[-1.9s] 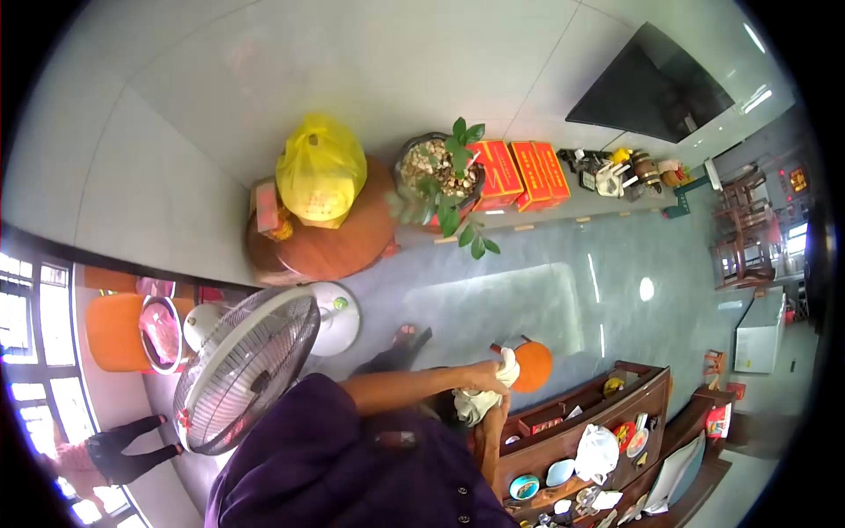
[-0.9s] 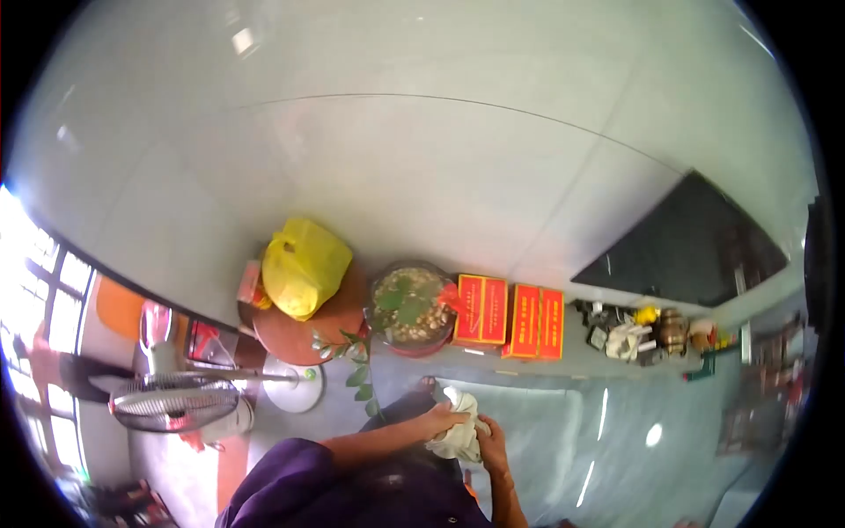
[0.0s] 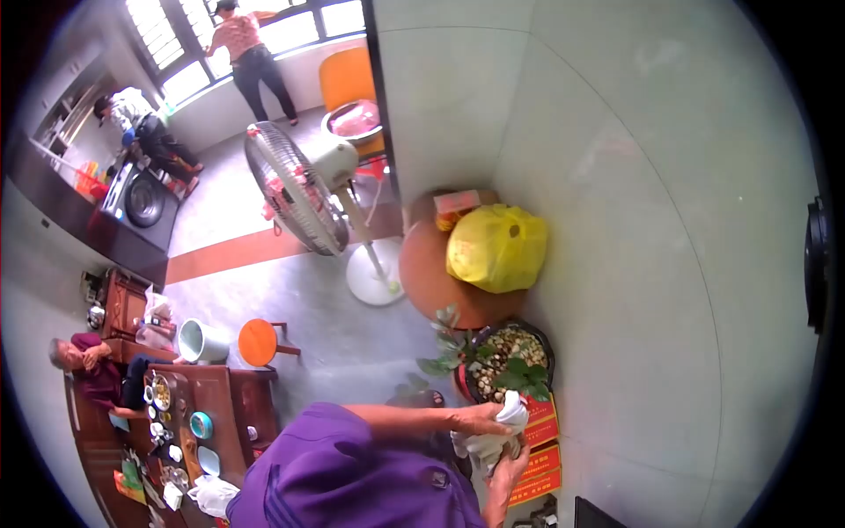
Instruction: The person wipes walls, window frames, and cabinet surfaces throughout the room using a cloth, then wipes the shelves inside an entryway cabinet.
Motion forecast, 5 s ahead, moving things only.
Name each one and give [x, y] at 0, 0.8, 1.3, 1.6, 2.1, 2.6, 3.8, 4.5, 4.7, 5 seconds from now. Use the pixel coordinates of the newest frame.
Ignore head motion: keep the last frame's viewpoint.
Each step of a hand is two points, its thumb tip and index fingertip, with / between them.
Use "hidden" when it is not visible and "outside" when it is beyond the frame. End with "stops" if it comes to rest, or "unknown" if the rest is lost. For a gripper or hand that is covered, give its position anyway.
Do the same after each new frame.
white cloth: [494, 437] [686, 515] [697, 293] [668, 240] [659, 391] [699, 222] [543, 29] [611, 119] [688, 226] [675, 432]
left hand: [509, 431]/[516, 422] [684, 497]/[691, 497] [678, 283]/[686, 270] [652, 239]/[655, 236] [646, 381]/[660, 370] [677, 203]/[679, 190] [537, 31]/[537, 29] [600, 126]/[601, 117] [671, 214]/[673, 205] [671, 428]/[679, 425]
right hand: [504, 442]/[517, 430] [678, 510]/[689, 524] [700, 336]/[712, 308] [673, 284]/[686, 257] [655, 406]/[673, 408] [700, 238]/[712, 224] [560, 37]/[555, 20] [623, 145]/[624, 118] [691, 260]/[702, 233] [651, 443]/[673, 441]

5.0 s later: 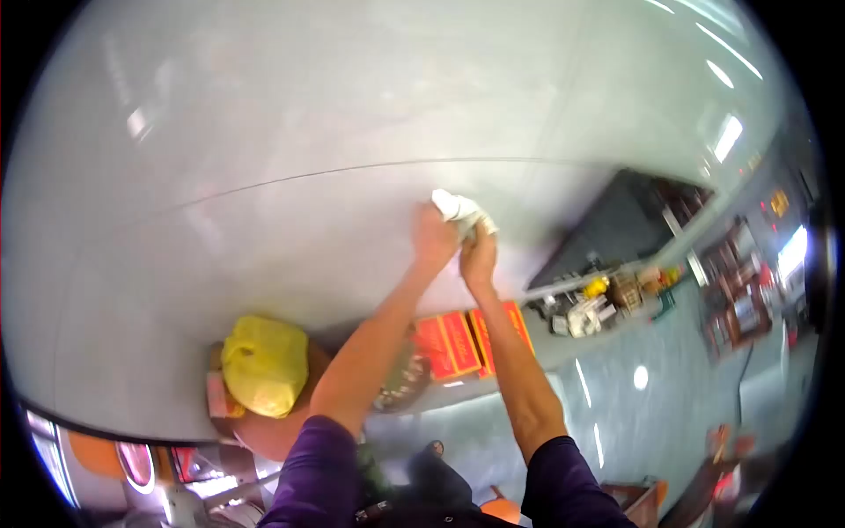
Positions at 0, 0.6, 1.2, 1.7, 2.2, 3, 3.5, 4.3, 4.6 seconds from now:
white cloth: [463, 213] [547, 450] [594, 395] [650, 394] [676, 372] [717, 360] [723, 323] [714, 232] [708, 208]
left hand: [457, 219]/[456, 209] [552, 439]/[552, 431] [601, 383]/[596, 385] [665, 383]/[661, 381] [679, 364]/[672, 367] [721, 359]/[719, 358] [730, 319]/[727, 317] [719, 228]/[712, 223] [709, 213]/[706, 210]
right hand: [470, 236]/[473, 212] [557, 457]/[562, 445] [610, 389]/[610, 384] [652, 402]/[642, 406] [686, 372]/[685, 369] [716, 361]/[714, 361] [718, 328]/[715, 327] [716, 234]/[709, 233] [712, 211]/[712, 207]

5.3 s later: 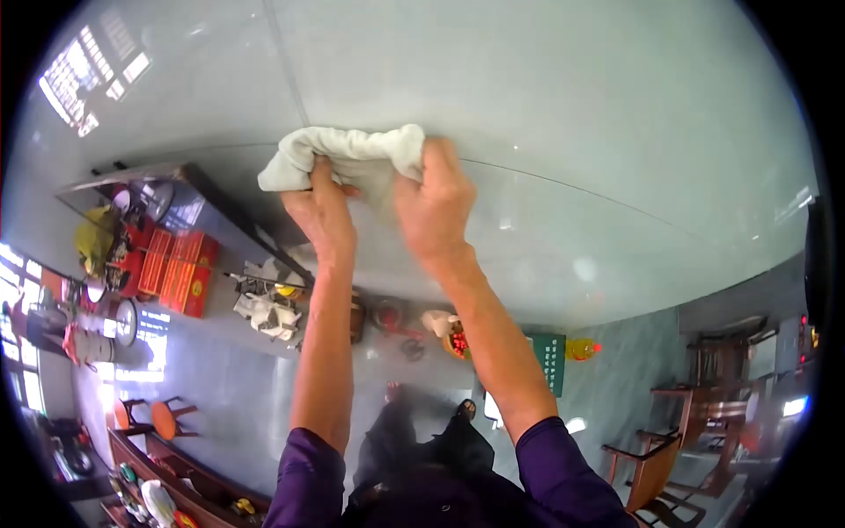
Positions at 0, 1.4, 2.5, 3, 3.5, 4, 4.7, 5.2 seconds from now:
white cloth: [350, 157] [411, 189] [755, 273] [715, 283] [600, 249] [655, 234] [670, 334] [640, 409]
left hand: [323, 153]/[327, 146] [389, 192]/[385, 178] [755, 278]/[757, 272] [718, 288]/[724, 280] [577, 249]/[571, 237] [640, 233]/[636, 221] [668, 332]/[665, 322] [634, 406]/[632, 395]
right hand: [405, 164]/[412, 148] [441, 208]/[451, 187] [752, 273]/[754, 272] [710, 278]/[714, 277] [614, 255]/[626, 242] [670, 241]/[683, 230] [672, 339]/[671, 334] [654, 413]/[652, 404]

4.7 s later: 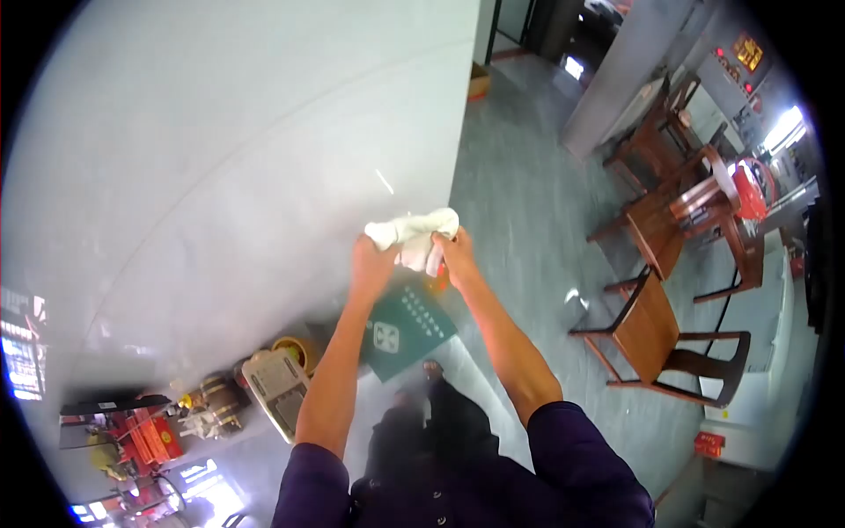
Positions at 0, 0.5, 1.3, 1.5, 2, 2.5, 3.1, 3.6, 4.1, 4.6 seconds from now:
white cloth: [415, 236] [410, 371] [557, 361] [581, 350] [640, 378] [661, 428] [704, 466] [699, 480] [707, 478] [732, 469]
left hand: [394, 244]/[384, 235] [382, 378]/[379, 362] [532, 353]/[530, 341] [551, 325]/[550, 324] [600, 326]/[578, 323] [669, 416]/[661, 423] [702, 468]/[694, 473] [692, 483]/[686, 484] [702, 483]/[698, 482] [731, 476]/[730, 476]
right hand: [433, 236]/[434, 227] [446, 363]/[443, 348] [590, 376]/[580, 358] [612, 354]/[603, 344] [648, 367]/[642, 362] [662, 416]/[665, 415] [707, 452]/[713, 452] [709, 481]/[706, 492] [711, 484]/[706, 491] [730, 473]/[726, 475]

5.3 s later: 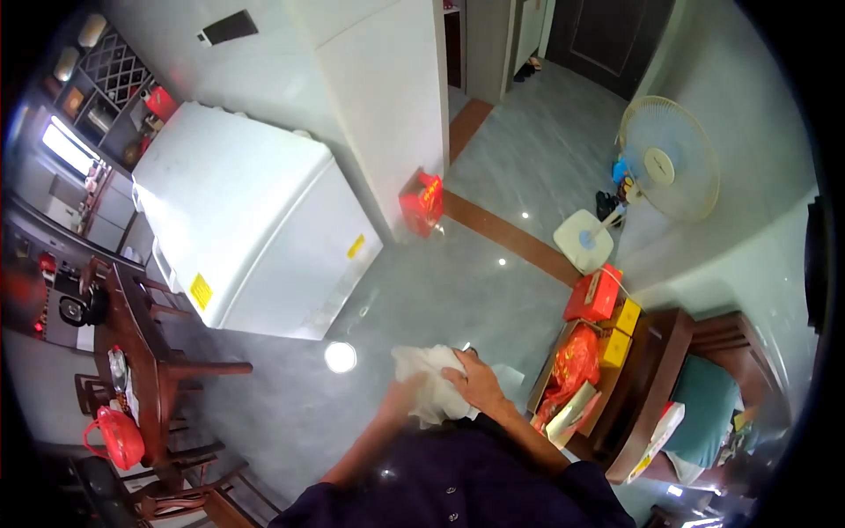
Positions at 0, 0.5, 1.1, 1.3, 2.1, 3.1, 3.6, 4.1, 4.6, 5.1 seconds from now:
white cloth: [432, 380] [472, 302] [462, 179] [418, 88] [378, 9] [390, 55] [355, 146] [398, 100] [415, 9] [443, 69]
left hand: [422, 377]/[422, 372] [468, 294]/[468, 290] [451, 164]/[444, 161] [397, 87]/[391, 77] [369, 18]/[367, 4] [381, 68]/[371, 54] [355, 163]/[351, 165] [397, 108]/[398, 107] [426, 13]/[427, 15] [453, 73]/[453, 75]
right hand: [447, 371]/[455, 351] [490, 309]/[498, 292] [475, 190]/[484, 177] [434, 99]/[443, 87] [384, 15]/[382, 5] [397, 59]/[401, 47] [371, 126]/[363, 116] [412, 93]/[408, 83] [442, 23]/[439, 13] [447, 71]/[444, 65]

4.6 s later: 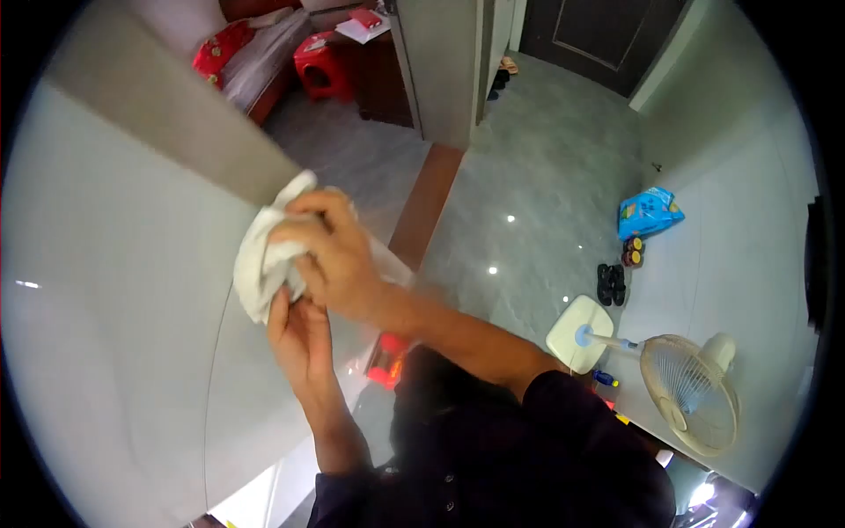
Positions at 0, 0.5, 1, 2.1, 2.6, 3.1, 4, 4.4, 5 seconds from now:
white cloth: [272, 251] [380, 261] [463, 201] [538, 80] [504, 181] [408, 249] [409, 60] outside outside
left hand: [298, 278]/[306, 250] [398, 283]/[399, 274] [446, 206]/[438, 198] [538, 78]/[526, 75] [491, 187]/[491, 181] [413, 264]/[410, 265] [405, 57]/[402, 52] outside outside
right hand: [347, 243]/[332, 228] [387, 259]/[380, 244] [477, 203]/[478, 194] [548, 86]/[554, 79] [509, 190]/[515, 181] [403, 234]/[401, 235] [414, 68]/[413, 60] outside outside

